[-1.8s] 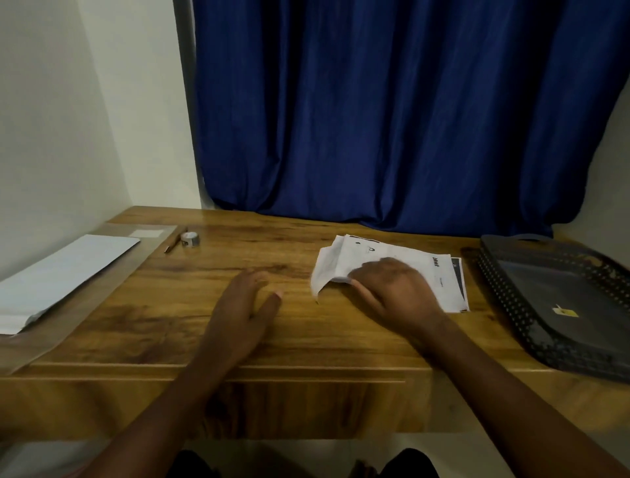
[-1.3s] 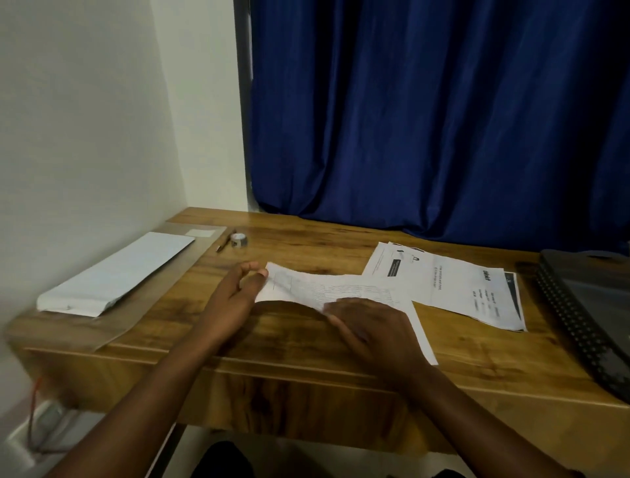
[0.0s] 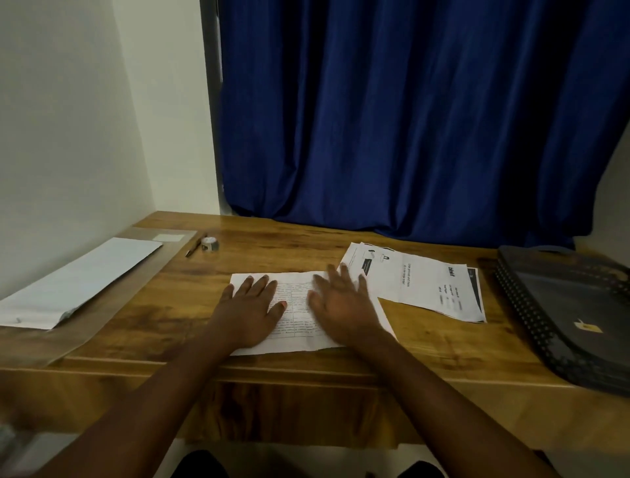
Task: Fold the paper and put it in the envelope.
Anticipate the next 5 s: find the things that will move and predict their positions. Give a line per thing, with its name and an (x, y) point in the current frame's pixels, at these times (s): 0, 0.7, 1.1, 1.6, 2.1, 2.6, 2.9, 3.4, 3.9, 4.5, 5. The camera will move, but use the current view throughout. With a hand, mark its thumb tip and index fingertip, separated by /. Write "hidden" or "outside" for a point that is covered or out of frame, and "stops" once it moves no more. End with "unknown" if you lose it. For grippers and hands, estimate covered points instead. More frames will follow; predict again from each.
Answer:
handwritten paper sheet: (300, 311) (316, 311) (311, 309) (300, 301) (264, 312) (264, 301) (253, 297) (249, 294) (251, 278) (251, 289) (255, 288)
left hand: (282, 302)/(273, 278) (298, 313)/(286, 280) (299, 313)/(284, 279) (292, 290)/(274, 267) (204, 256)/(217, 254) (242, 267)/(249, 259) (254, 304)/(247, 282) (243, 287)/(237, 267) (252, 307)/(247, 282) (254, 307)/(243, 282) (257, 319)/(255, 296)
right hand: (308, 290)/(316, 271) (356, 301)/(385, 296) (358, 288)/(368, 286) (326, 249)/(321, 253) (279, 274)/(270, 277) (278, 301)/(283, 310) (272, 283)/(267, 277) (260, 298)/(256, 279) (248, 303)/(241, 283) (260, 301)/(250, 288) (274, 308)/(274, 293)

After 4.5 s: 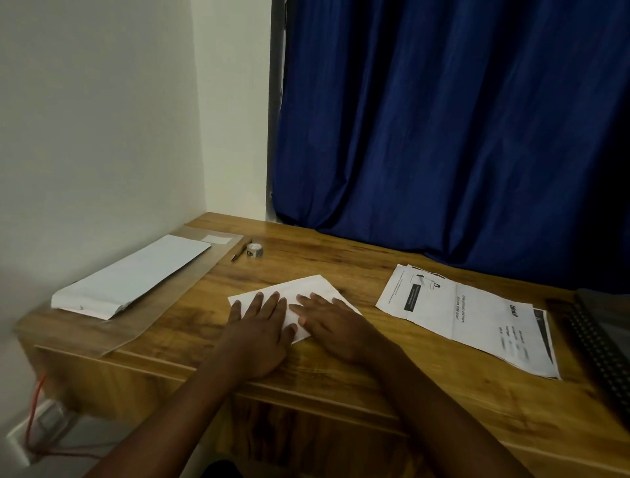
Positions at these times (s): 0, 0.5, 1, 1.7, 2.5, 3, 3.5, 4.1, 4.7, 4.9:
handwritten paper sheet: (292, 304) (297, 304) (295, 302) (301, 306) (314, 303) (299, 315) (312, 322) (319, 312) (333, 307) (334, 307)
long white envelope: (138, 272) (138, 272) (138, 272) (138, 272) (138, 272) (138, 272) (138, 272) (138, 272) (138, 272) (159, 259)
left hand: (294, 324)/(284, 294) (297, 338)/(296, 312) (284, 319)/(289, 314) (263, 300)/(253, 271) (286, 326)/(291, 296) (291, 324)/(285, 289) (294, 327)/(274, 275) (293, 320)/(260, 266) (241, 283)/(237, 267) (178, 277)/(155, 254)
right hand: (300, 318)/(291, 302) (315, 328)/(315, 310) (317, 321)/(314, 299) (336, 300)/(349, 267) (283, 327)/(279, 298) (308, 319)/(312, 287) (310, 337)/(323, 306) (314, 301)/(315, 299) (330, 280)/(333, 282) (329, 280)/(332, 282)

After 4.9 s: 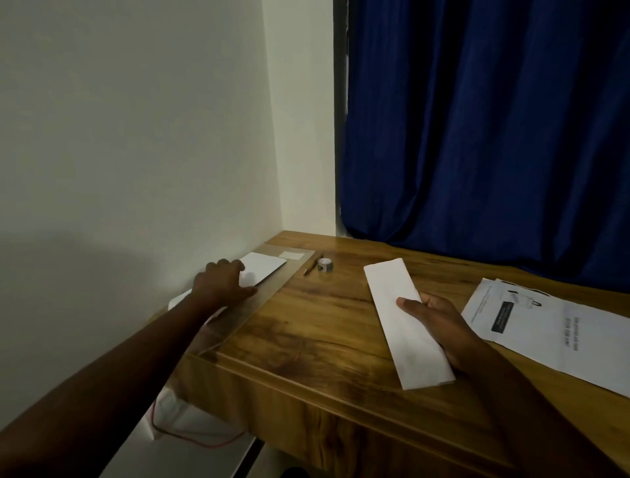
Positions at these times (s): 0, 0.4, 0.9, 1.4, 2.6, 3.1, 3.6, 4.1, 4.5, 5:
handwritten paper sheet: (405, 323) (404, 322) (407, 320) (419, 312) (473, 246) (493, 264) (471, 254) (465, 267) (475, 267) (477, 279)
long white envelope: (244, 274) (238, 277) (232, 252) (320, 184) (412, 245) (382, 235) (374, 237) (385, 237) (402, 231) (407, 241)
left hand: (259, 290)/(241, 269) (250, 285)/(234, 283) (223, 246)/(220, 254) (307, 216)/(307, 209) (432, 228)/(446, 253) (403, 217)/(389, 238) (389, 213)/(388, 233) (401, 213)/(391, 237) (407, 212)/(405, 230) (428, 230)/(408, 245)
right hand: (398, 295)/(401, 296) (399, 293)/(401, 296) (401, 295)/(401, 295) (418, 289)/(416, 263) (462, 262)/(462, 260) (490, 260)/(493, 223) (477, 267)/(478, 254) (482, 278)/(455, 247) (491, 276)/(472, 245) (467, 287)/(472, 265)

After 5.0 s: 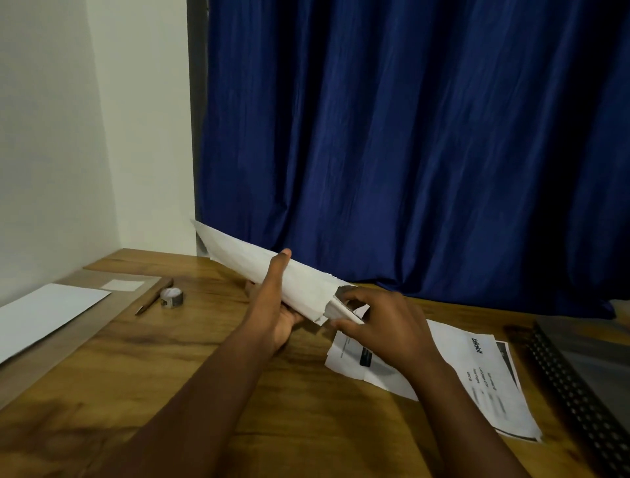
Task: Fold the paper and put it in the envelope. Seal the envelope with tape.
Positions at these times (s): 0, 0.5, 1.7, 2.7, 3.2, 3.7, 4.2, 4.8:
handwritten paper sheet: (342, 309) (340, 296) hidden hidden hidden hidden hidden hidden
long white envelope: (268, 270) (248, 270) (303, 278) (376, 260) (331, 375) (338, 399) (337, 409) (331, 399)
left hand: (293, 255)/(274, 270) (269, 247)/(259, 268) (313, 258)/(321, 271) (276, 240)/(290, 260) (303, 295)/(302, 297) (322, 300)/(323, 298) (332, 311)/(330, 301) (340, 309)/(329, 299)
right hand: (332, 320)/(337, 293) (359, 306)/(364, 299) (339, 302)/(339, 291) (419, 264)/(419, 260) (335, 315)/(333, 314) (351, 308)/(345, 301) (339, 309)/(342, 308) (345, 304)/(353, 305)

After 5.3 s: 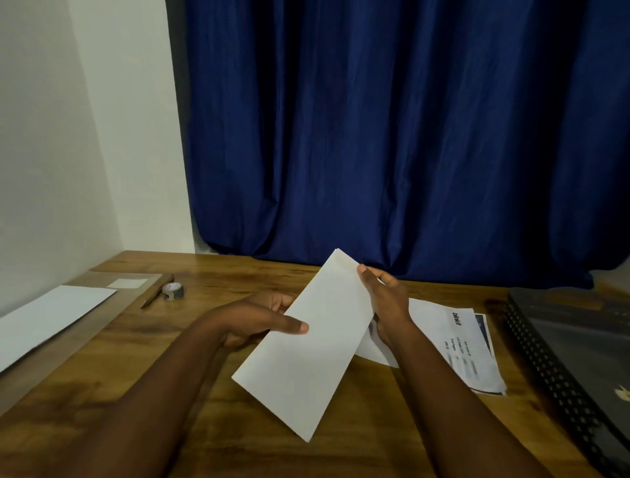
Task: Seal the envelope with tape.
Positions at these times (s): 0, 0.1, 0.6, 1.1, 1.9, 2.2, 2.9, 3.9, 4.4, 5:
long white envelope: (313, 342) (293, 334) (227, 347) (216, 366) (210, 368) stops
small tape roll: (172, 291) (172, 291) (172, 291) (172, 291) (169, 292) (174, 290) (270, 277) (272, 281) (252, 285) (252, 308)
small grey piece of tape: hidden hidden hidden hidden hidden hidden hidden hidden (278, 283) (263, 322)
left hand: (310, 331)/(313, 319) (290, 324)/(296, 311) (182, 371)/(195, 352) (191, 406)/(194, 372) (174, 314)/(169, 293) (173, 298)/(184, 275) (272, 285)/(263, 255) (272, 293)/(271, 268) (258, 293)/(254, 273) (256, 332)/(244, 286)
right hand: (360, 265)/(358, 269) (352, 267)/(346, 267) (300, 334)/(294, 330) (287, 359)/(281, 351) (295, 325)/(294, 331) (292, 327)/(291, 333) (284, 266)/(282, 255) (286, 277)/(283, 277) (283, 280)/(282, 278) (265, 311)/(261, 311)

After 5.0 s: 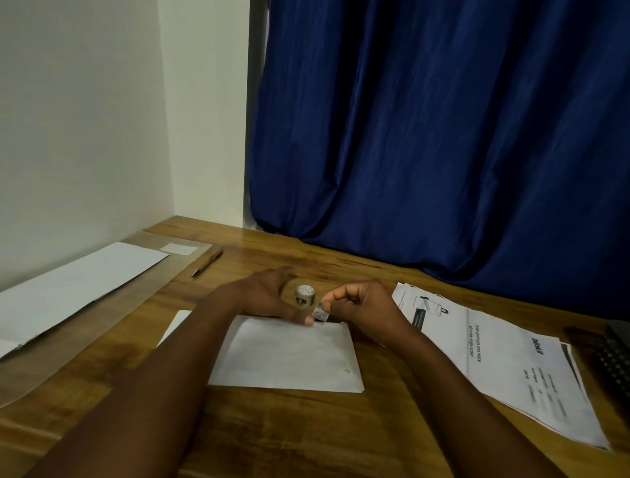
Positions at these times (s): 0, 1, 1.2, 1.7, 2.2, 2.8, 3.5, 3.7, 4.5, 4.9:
long white envelope: (261, 350) (261, 350) (261, 350) (261, 350) (261, 350) (261, 350) (261, 349) (264, 350) (328, 223) (329, 231)
small grey piece of tape: (321, 313) hidden hidden hidden hidden hidden (310, 334) (312, 334) (370, 255) (369, 267)
left hand: (311, 322)/(297, 270) (310, 334)/(293, 272) (311, 337)/(292, 274) (311, 338)/(290, 273) (311, 335)/(289, 274) (310, 334)/(289, 275) (312, 286)/(288, 277) (303, 263)/(277, 248) (338, 258)/(321, 242) (336, 268)/(326, 247)
right hand: (323, 301)/(319, 300) (312, 320)/(303, 324) (311, 321)/(304, 323) (303, 321)/(321, 320) (303, 303)/(324, 315) (299, 312)/(322, 315) (307, 355)/(315, 322) (308, 357)/(319, 328) (354, 267)/(365, 254) (359, 264)/(357, 256)

